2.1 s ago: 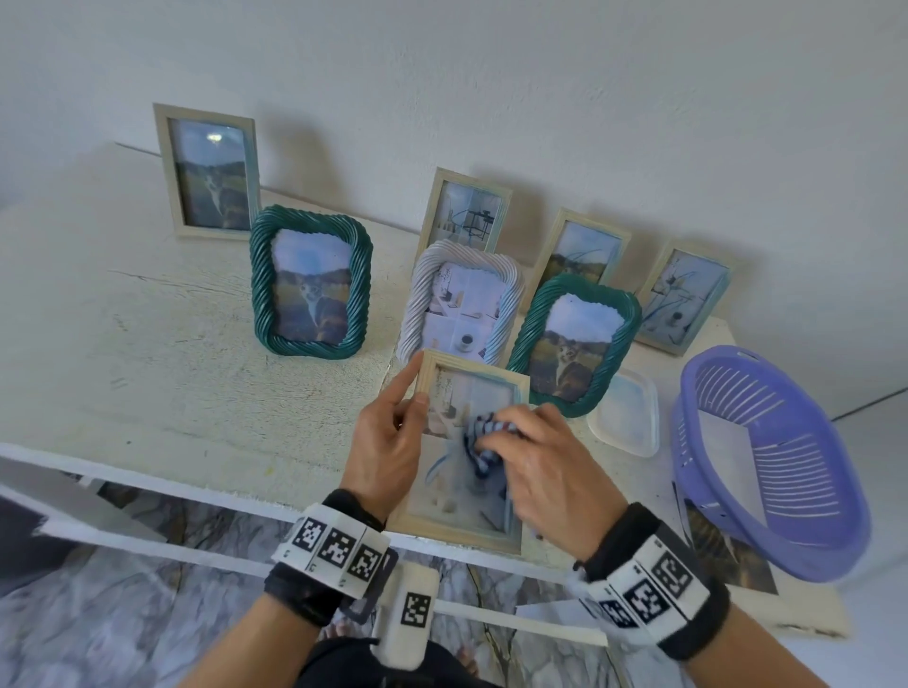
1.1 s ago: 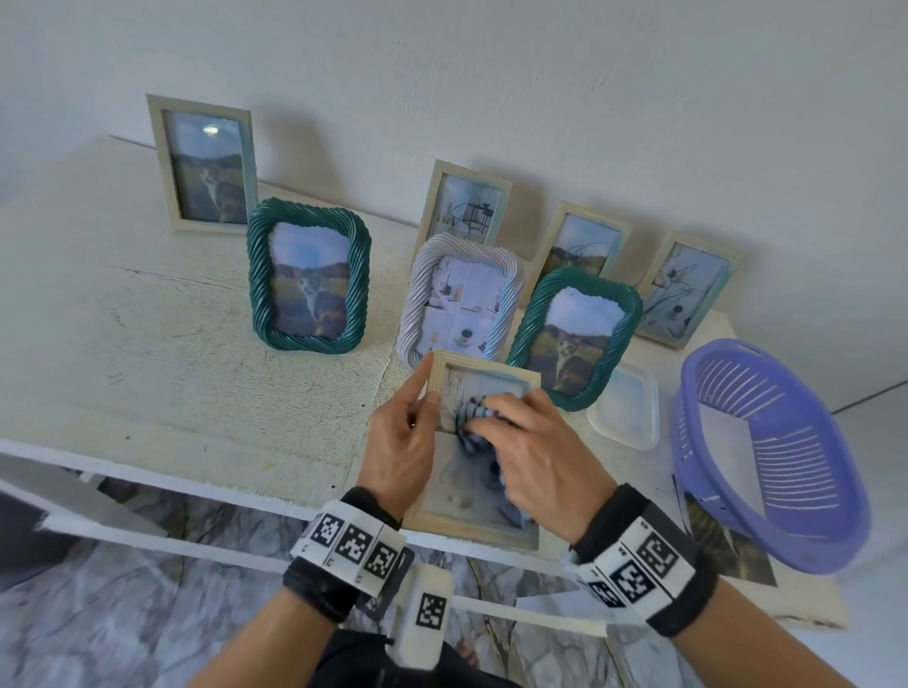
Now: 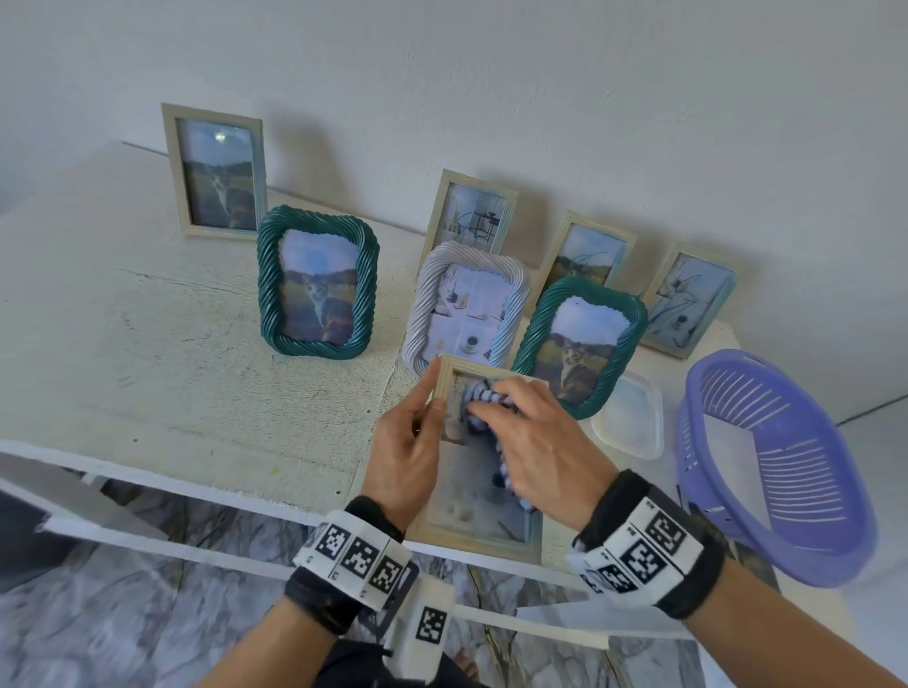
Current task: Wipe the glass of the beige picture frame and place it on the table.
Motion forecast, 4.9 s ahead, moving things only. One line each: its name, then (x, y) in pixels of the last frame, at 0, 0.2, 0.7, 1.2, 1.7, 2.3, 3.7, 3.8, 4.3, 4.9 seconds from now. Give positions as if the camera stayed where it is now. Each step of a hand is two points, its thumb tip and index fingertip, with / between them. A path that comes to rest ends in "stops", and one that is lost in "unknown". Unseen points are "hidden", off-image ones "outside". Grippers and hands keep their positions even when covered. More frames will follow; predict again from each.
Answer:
beige picture frame: (480, 458) (467, 450) (470, 451) (454, 439) (464, 449) (448, 435) (438, 410) (428, 404) (407, 408) (466, 378)
striped cloth: (485, 407) (450, 481) (456, 405) (460, 486) (505, 423) (629, 398) (632, 407) stops
left hand: (443, 401)/(443, 354) (431, 398)/(432, 351) (428, 392)/(426, 351) (408, 389)/(409, 347) (418, 395)/(416, 352) (401, 388)/(401, 343) (463, 377)/(474, 384) (449, 377)/(469, 388) (425, 380)/(404, 344) (404, 269)/(454, 337)
right hand: (505, 444)/(474, 417) (471, 498)/(457, 518) (481, 451)/(453, 418) (484, 512)/(464, 516) (523, 457)/(499, 421) (629, 403)/(634, 373) (435, 425)/(448, 380) (427, 428)/(444, 379) (459, 406)/(433, 404) (542, 347)/(503, 355)

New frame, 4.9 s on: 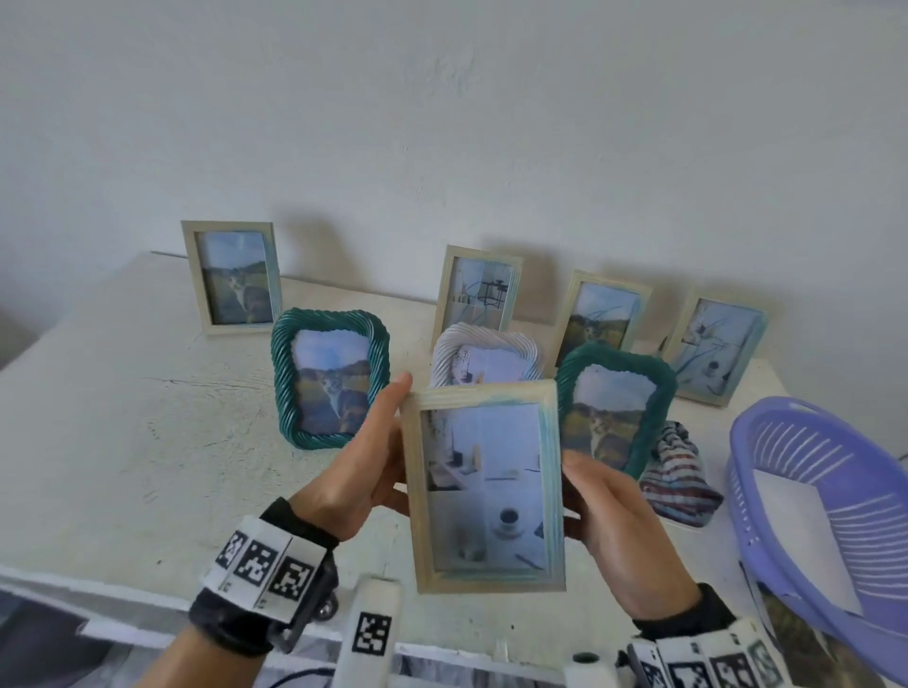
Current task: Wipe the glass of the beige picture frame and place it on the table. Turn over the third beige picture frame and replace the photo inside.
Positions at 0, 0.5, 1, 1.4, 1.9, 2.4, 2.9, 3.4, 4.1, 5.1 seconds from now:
beige picture frame: (485, 487) (359, 144) (350, 262) (357, 281) stops
beige picture frame: (478, 298) (478, 298) (478, 298) (478, 298) (478, 298) (474, 302) (488, 225) (500, 347) (510, 570) (505, 573)
photo of furniture: (478, 298) (478, 298) (478, 298) (478, 298) (478, 298) (474, 302) (489, 226) (500, 347) (503, 560) hidden
left hand: (410, 380)/(469, 435) (279, 22)/(352, 123) (318, 196)/(346, 243) (328, 219)/(352, 260) (360, 204)/(360, 198) (451, 252)/(454, 244) (466, 158)/(468, 164) (447, 248)/(458, 259) (561, 591)/(493, 477) (476, 559)/(461, 540)
right hand: (562, 448)/(523, 452) (440, 121)/(438, 63) (386, 215)/(394, 209) (393, 242)/(401, 233) (437, 206)/(432, 199) (524, 265)/(516, 259) (553, 182)/(551, 178) (565, 320)/(567, 302) (581, 533)/(526, 517) (541, 582)/(539, 575)

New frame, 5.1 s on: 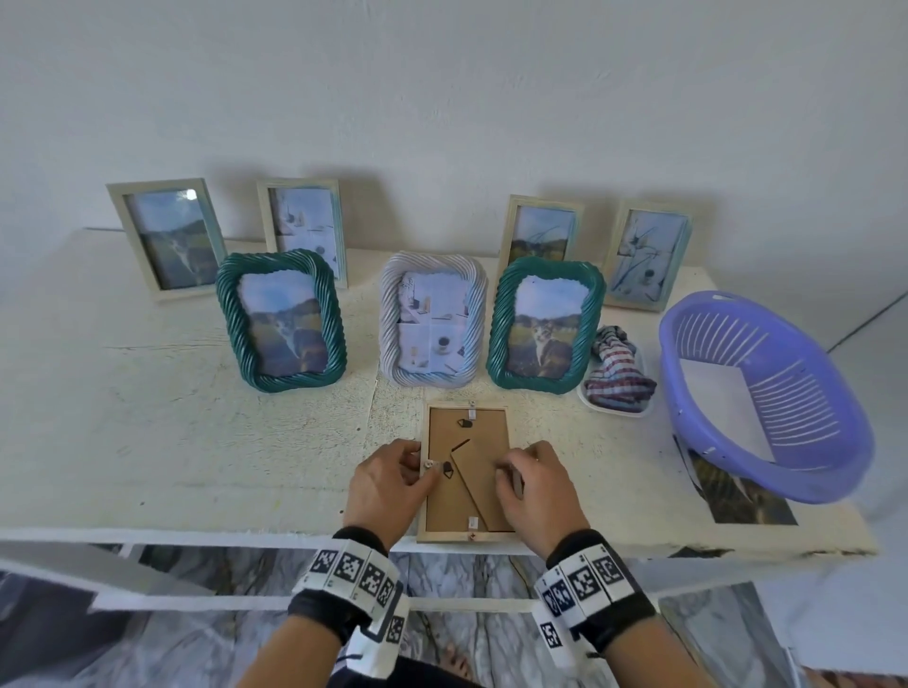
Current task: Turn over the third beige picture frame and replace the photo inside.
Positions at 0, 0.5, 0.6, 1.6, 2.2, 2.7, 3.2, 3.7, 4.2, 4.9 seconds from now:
brown backing board with stand: (467, 471) (470, 475) (470, 475) (472, 478) (466, 476) (467, 475) (466, 475) (507, 465) (566, 482) (573, 476)
right hand: (496, 472)/(496, 467) (511, 476)/(507, 453) (508, 469)/(508, 445) (468, 407)/(489, 411) (462, 524)/(493, 533) (466, 553)/(462, 548) (468, 511)/(481, 483) (501, 478)/(508, 458) (542, 486)/(555, 464) (436, 524)/(464, 422)

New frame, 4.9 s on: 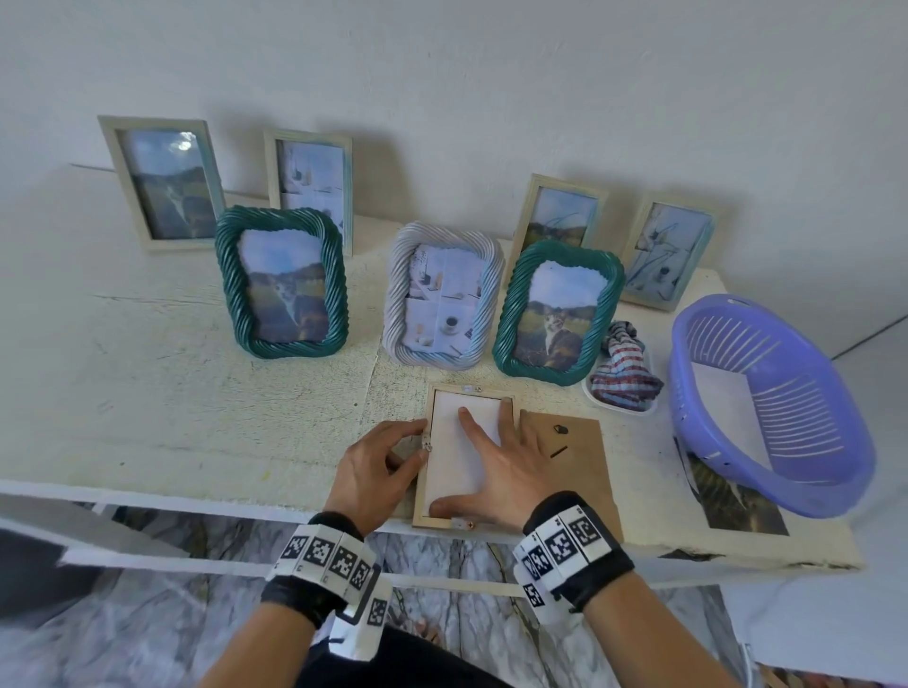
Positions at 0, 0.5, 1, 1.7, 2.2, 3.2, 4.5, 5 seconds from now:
photo of furniture: (463, 454) (466, 441) (474, 437) (536, 469) (751, 567) (766, 507) (733, 497) (733, 497)
photo of cat in landscape: (729, 413) (729, 413) (729, 413) (729, 413) (729, 413) (729, 413) (766, 400) (851, 365)
left hand: (423, 453)/(426, 423) (423, 449)/(425, 420) (440, 425)/(439, 415) (510, 441)/(515, 426) (713, 465)/(723, 415) (719, 462)/(715, 430) (758, 470)/(736, 417) (688, 363)/(683, 338)
right hand: (432, 509)/(466, 406) (439, 485)/(469, 388) (500, 446)/(521, 383) (581, 510)/(575, 493) (784, 610)/(777, 596) (797, 500)/(796, 510) (736, 354)/(718, 335) (775, 318)/(765, 298)

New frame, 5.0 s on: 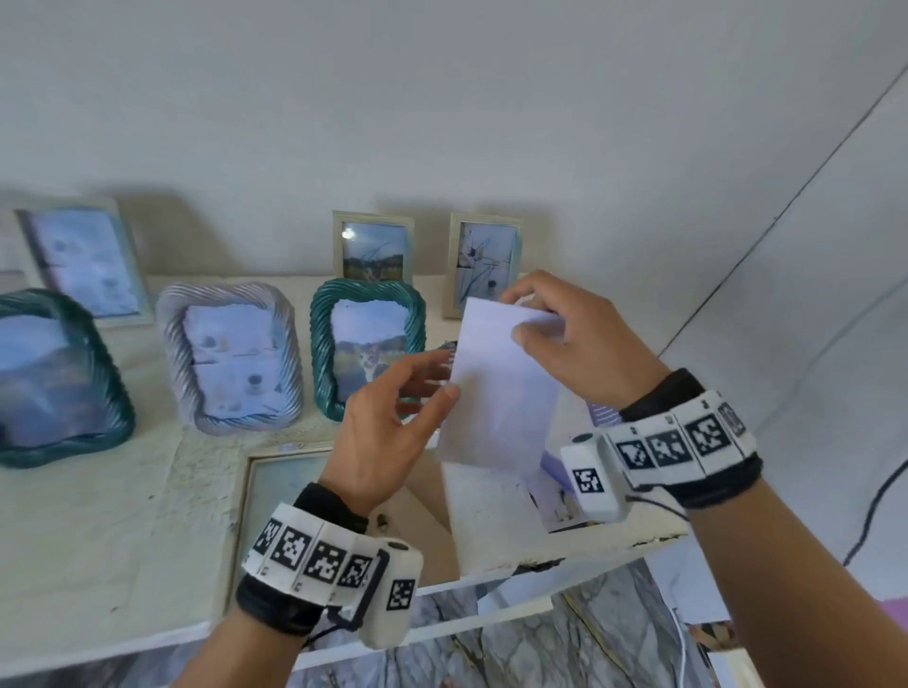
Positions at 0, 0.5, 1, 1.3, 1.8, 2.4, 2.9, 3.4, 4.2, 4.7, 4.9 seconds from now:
brown backing board with stand: (414, 525) (414, 525) (414, 525) (414, 525) (403, 518) (310, 520) (282, 527) stops
photo of cat in landscape: (499, 386) (212, 522) (173, 567) (174, 568) (116, 582) (116, 582) hidden hidden hidden hidden hidden
left hand: (451, 388)/(448, 362) (252, 490)/(255, 478) (226, 540)/(228, 509) (217, 544)/(230, 506) (225, 542)/(231, 508) (224, 543)/(229, 508) (215, 545)/(231, 506) (215, 545)/(231, 506) (220, 544)/(238, 511) (229, 530)/(246, 521) (218, 538)/(237, 509)
right hand: (519, 329)/(506, 311) (347, 488)/(341, 456) (319, 506)/(324, 486) (312, 508)/(327, 475) (388, 520)/(412, 488) (289, 519)/(326, 492) (265, 529)/(304, 497) (340, 515)/(324, 500) (325, 517)/(342, 512) (321, 512)/(337, 499) (300, 470)/(302, 438)

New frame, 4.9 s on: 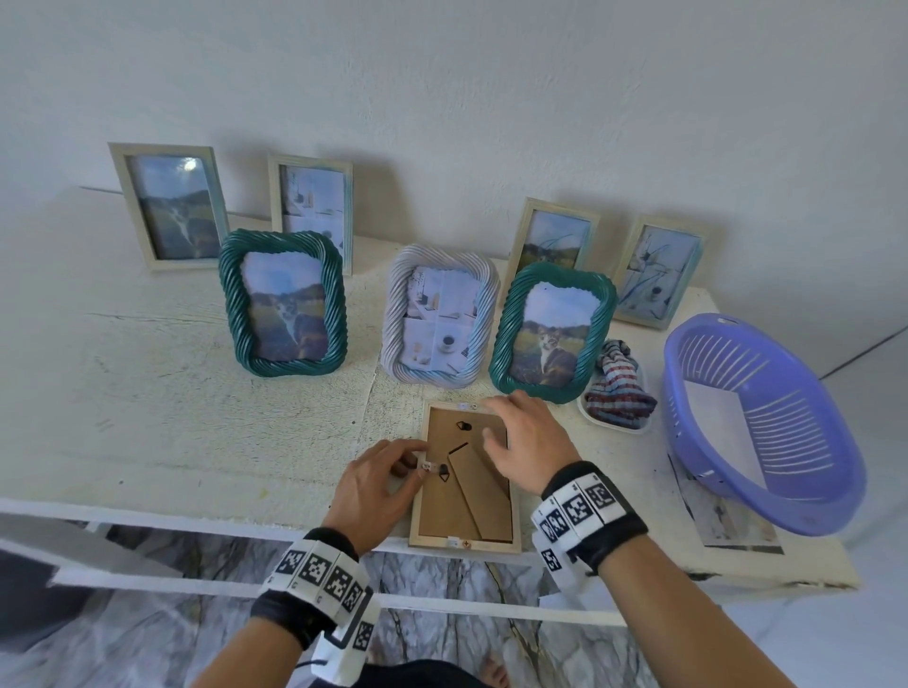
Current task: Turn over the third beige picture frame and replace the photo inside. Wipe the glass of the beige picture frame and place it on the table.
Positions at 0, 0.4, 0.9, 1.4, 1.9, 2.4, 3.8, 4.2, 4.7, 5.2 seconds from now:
striped cloth: (619, 386) (619, 386) (619, 386) (619, 386) (619, 386) (619, 386) (607, 372) (612, 383) (516, 418) (495, 421)
beige picture frame: (465, 477) (465, 476) (466, 476) (463, 477) (462, 477) (465, 476) (479, 457) (472, 454) (483, 457) (481, 461)
photo of cat in landscape: hidden hidden hidden hidden hidden hidden (502, 453) (488, 443) (490, 447) (481, 455)
left hand: (425, 470)/(430, 449) (423, 470)/(429, 449) (423, 471)/(429, 447) (427, 472)/(429, 447) (426, 472)/(429, 449) (422, 463)/(428, 434) (438, 410)/(427, 374) (439, 405)/(426, 365) (450, 408)/(439, 366) (440, 410)/(428, 367)
right hand: (483, 429)/(483, 400) (486, 429)/(455, 396) (479, 457)/(480, 401) (445, 541)/(477, 447) (455, 519)/(476, 452) (480, 494)/(489, 444) (601, 385)/(611, 351) (610, 397)/(624, 361) (503, 439)/(511, 416) (510, 460)/(494, 421)

